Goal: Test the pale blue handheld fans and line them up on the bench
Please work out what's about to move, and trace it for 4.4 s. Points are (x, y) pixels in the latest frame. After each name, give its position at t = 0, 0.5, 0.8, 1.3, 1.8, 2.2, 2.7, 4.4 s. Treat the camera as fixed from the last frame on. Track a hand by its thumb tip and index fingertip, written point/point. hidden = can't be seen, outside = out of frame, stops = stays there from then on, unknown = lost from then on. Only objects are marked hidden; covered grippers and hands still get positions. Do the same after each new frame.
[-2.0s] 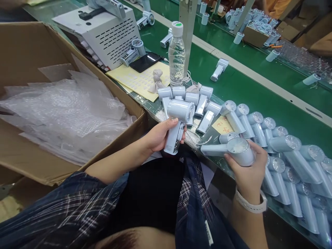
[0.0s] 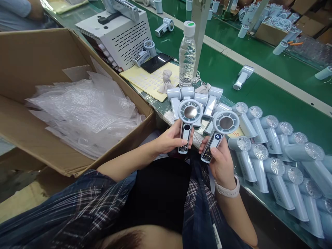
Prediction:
pale blue handheld fan: (188, 123) (186, 123) (185, 125) (185, 124) (190, 128) (193, 129) (188, 129) (162, 124)
pale blue handheld fan: (219, 133) (217, 135) (211, 136) (212, 135) (213, 136) (215, 138) (213, 141) hidden
left hand: (190, 142)/(190, 127) (190, 136)/(187, 127) (189, 137)/(188, 129) (190, 136)/(188, 129) (188, 129)/(187, 125) (189, 139)/(191, 126) (186, 135)/(190, 130) (163, 112)/(162, 88)
right hand: (211, 145)/(211, 138) (212, 144)/(208, 140) (208, 144)/(204, 143) (210, 142)/(206, 141) (222, 137)/(205, 136) (222, 139)/(210, 138) (221, 136)/(204, 144) unknown

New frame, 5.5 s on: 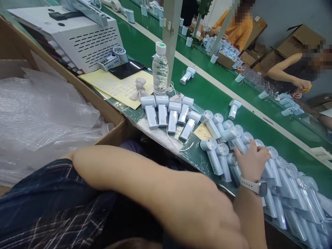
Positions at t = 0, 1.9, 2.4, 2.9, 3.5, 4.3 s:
pale blue handheld fan: (234, 109) (248, 107) (226, 86) (205, 66) (177, 117) (159, 108)
pale blue handheld fan: (188, 75) (188, 75) (188, 75) (195, 65) (193, 120) (169, 103)
white charging cable: (182, 149) (182, 149) (182, 149) (182, 149) (182, 149) (171, 146)
left hand: (221, 218)/(224, 215) (219, 165)/(230, 165) unknown
right hand: (236, 146)/(249, 140) (246, 106)/(249, 105) unknown

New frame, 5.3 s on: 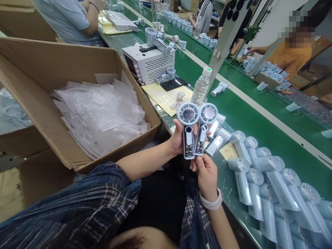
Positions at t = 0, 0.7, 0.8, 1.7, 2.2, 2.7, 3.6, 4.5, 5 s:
pale blue handheld fan: (188, 127) (193, 134) (193, 136) (162, 137) (178, 147) (167, 155) (201, 150) (189, 133) (185, 134)
pale blue handheld fan: (205, 124) (207, 127) (207, 129) (179, 140) (188, 156) (177, 163) (208, 130) (216, 146) (213, 147)
small white wiping cloth: hidden hidden hidden hidden (196, 133) (183, 140) (174, 100) stops
white charging cable: (197, 158) (200, 160) (201, 161) (203, 163) (203, 163) hidden hidden hidden hidden
left hand: (176, 118)/(194, 135) (179, 133)/(198, 141) (180, 134)/(197, 141) (152, 121)/(169, 142) (176, 132)/(182, 155) (171, 136)/(175, 158) (178, 159)/(186, 144) (189, 150)/(191, 139) (188, 150)/(190, 139)

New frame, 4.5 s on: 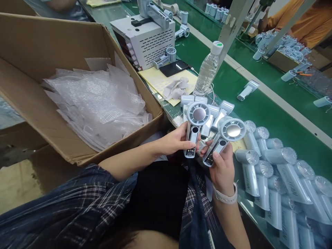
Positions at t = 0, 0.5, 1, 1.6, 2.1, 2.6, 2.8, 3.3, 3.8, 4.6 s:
pale blue handheld fan: (196, 126) (192, 127) (190, 126) (189, 126) (195, 135) (193, 140) (191, 136) (198, 138) (198, 140) (201, 135)
pale blue handheld fan: (225, 138) (221, 140) (219, 140) (220, 140) (218, 143) (218, 147) (217, 150) (222, 149) (216, 148) (217, 147)
left hand: (197, 145)/(198, 132) (195, 145)/(196, 132) (192, 138)/(191, 131) (193, 137)/(191, 128) (189, 133)/(192, 129) (195, 153)/(195, 139) (194, 146)/(193, 138) (194, 146)/(196, 131) (193, 146)/(190, 136) (198, 162)/(200, 131)
right hand: (214, 151)/(219, 142) (211, 153)/(214, 143) (216, 148)/(212, 144) (217, 147)/(214, 144) (225, 145)/(209, 141) (223, 147)/(212, 141) (223, 147)/(210, 151) (231, 150)/(220, 144) (220, 144)/(214, 140) (223, 148)/(222, 138)

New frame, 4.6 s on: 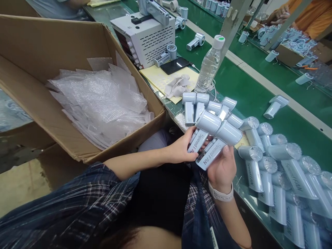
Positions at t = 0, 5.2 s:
pale blue handheld fan: (234, 122) (230, 129)
left hand: (201, 158)/(202, 128) (229, 145)/(230, 140)

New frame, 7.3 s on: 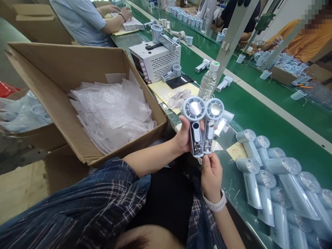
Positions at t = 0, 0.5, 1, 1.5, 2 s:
pale blue handheld fan: (195, 122) (198, 130) (219, 161) (206, 135) (208, 136)
pale blue handheld fan: (212, 122) (216, 127) (243, 160) (228, 155) (230, 155)
left hand: (182, 113)/(200, 130) (185, 128)/(205, 138) (213, 167)/(218, 155) (207, 155)/(206, 141) (208, 156)/(208, 144)
right hand: (205, 156)/(200, 161) (208, 157)/(203, 164) (221, 165)/(222, 156) (223, 162)/(220, 155) (219, 164)/(225, 154)

